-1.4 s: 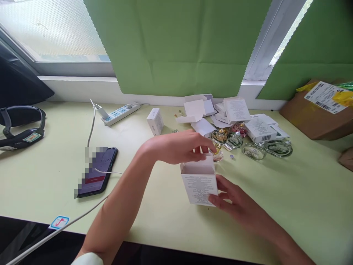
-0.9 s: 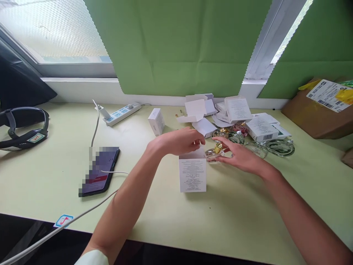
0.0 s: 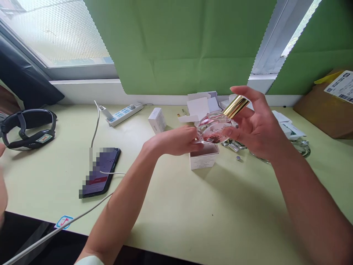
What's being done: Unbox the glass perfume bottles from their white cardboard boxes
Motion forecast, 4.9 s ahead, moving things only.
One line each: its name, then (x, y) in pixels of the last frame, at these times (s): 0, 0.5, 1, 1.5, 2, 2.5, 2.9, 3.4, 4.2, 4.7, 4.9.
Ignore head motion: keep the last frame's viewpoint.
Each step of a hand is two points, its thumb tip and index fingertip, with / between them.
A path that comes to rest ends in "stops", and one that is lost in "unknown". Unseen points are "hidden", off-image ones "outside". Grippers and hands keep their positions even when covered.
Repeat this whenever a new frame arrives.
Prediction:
pinkish glass perfume bottle with gold cap: (217, 125) (210, 138) (206, 141) (209, 142) (211, 143) (208, 142) (210, 145) (209, 149) (208, 154) stops
left hand: (203, 148)/(203, 149) (201, 156)/(197, 154) (196, 156)/(198, 150) (199, 156)/(201, 149) (196, 158)/(204, 151) (196, 156)/(204, 150) (208, 155)/(209, 152) (204, 144)/(213, 146) (203, 155)/(215, 140) (205, 156)/(216, 144) (206, 157)/(217, 144)
right hand: (224, 134)/(233, 90) (215, 145)/(213, 106) (214, 145)/(208, 113) (216, 146)/(208, 121) (215, 149)/(215, 143) (208, 147)/(213, 141) (213, 151)/(203, 139) (211, 153)/(208, 148) (228, 146)/(219, 142) (221, 151)/(218, 154) (218, 152)/(215, 153)

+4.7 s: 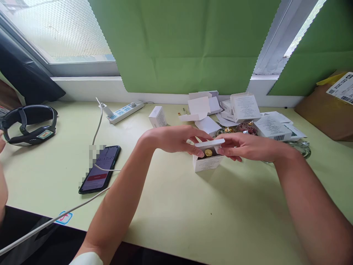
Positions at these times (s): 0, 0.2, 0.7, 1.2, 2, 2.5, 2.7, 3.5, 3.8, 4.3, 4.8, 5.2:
left hand: (205, 154)/(216, 143) (206, 156)/(217, 144) (201, 157)/(215, 139) (206, 152)/(209, 149) (206, 156)/(217, 138) (208, 153)/(219, 137) (209, 151)/(216, 137) (209, 154)/(219, 140) (208, 152)/(217, 141) (211, 152)/(221, 142) (207, 151)/(217, 146) (208, 152)/(217, 148)
right hand: (221, 150)/(219, 154) (219, 151)/(215, 152) (214, 144)/(220, 151) (216, 145)/(215, 150) (218, 153)/(208, 139) (219, 147)/(208, 135) (220, 148)/(207, 135) (219, 147)/(210, 133) (220, 148)/(210, 132) (220, 151)/(209, 134) (222, 148)/(210, 136) (220, 147)/(209, 139)

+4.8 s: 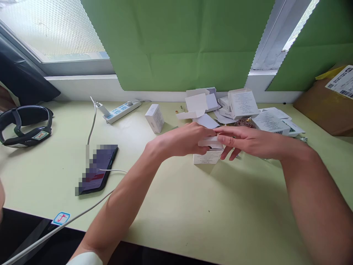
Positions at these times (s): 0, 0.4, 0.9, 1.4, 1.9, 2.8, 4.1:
right hand: (220, 145)/(208, 133) (218, 145)/(207, 136) (218, 147)/(207, 136) (217, 148)/(207, 136) (217, 145)/(206, 137) (217, 146)/(207, 135) (212, 148)/(203, 136)

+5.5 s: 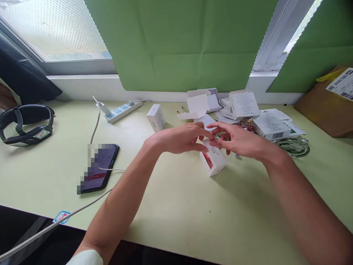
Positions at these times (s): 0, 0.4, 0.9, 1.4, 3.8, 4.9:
white box with red flower picture: (212, 158) (210, 155) (210, 155) (210, 155) (345, 136) (345, 136)
left hand: (209, 149)/(216, 145) (205, 150)/(213, 147) (204, 151)/(214, 148) (204, 137)/(205, 135) (189, 125)/(188, 123) (183, 105)/(186, 101)
right hand: (211, 143)/(206, 128) (205, 167)/(206, 134) (211, 166)/(206, 133) (209, 163)/(203, 137) (286, 114)/(286, 103) (233, 116)/(253, 100)

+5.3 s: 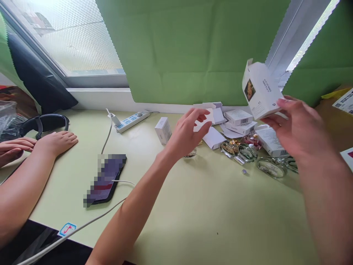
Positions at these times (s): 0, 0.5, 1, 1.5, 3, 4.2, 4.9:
white box with yellow flower picture: (261, 90) (230, 114) (237, 118) (245, 122) (278, 123) (256, 126) (259, 126)
left hand: (209, 124)/(211, 117) (227, 137)/(223, 129) (228, 145)/(227, 140) (229, 146)/(231, 136) (251, 157)/(249, 144) (238, 146)/(236, 141) (236, 146)/(239, 141)
right hand: (272, 104)/(272, 98) (235, 123)/(230, 119) (239, 138)/(229, 119) (244, 143)/(236, 121) (300, 108)/(286, 111) (267, 117)/(247, 118) (280, 115)/(253, 114)

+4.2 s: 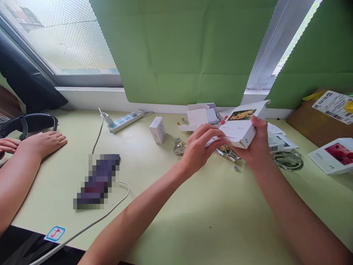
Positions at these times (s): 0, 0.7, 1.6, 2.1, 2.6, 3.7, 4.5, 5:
white box with yellow flower picture: (244, 124) (246, 123) (244, 125) (256, 122) (261, 123) (236, 196) (234, 194) hidden
round clear glass perfume bottle: (180, 148) (180, 148) (180, 148) (180, 148) (180, 148) (180, 148) (181, 150) (198, 161)
left hand: (227, 142)/(226, 138) (225, 142)/(228, 137) (228, 143)/(224, 137) (228, 145)/(226, 135) (234, 148)/(223, 138) (188, 126)/(185, 136) (181, 152)/(181, 145) (199, 165)/(198, 156)
right hand: (253, 115)/(237, 116) (264, 113)/(241, 113) (262, 117)/(234, 116) (285, 116)/(255, 105) (295, 118)/(251, 96) (239, 189)/(235, 168) (241, 208)/(232, 179) unknown

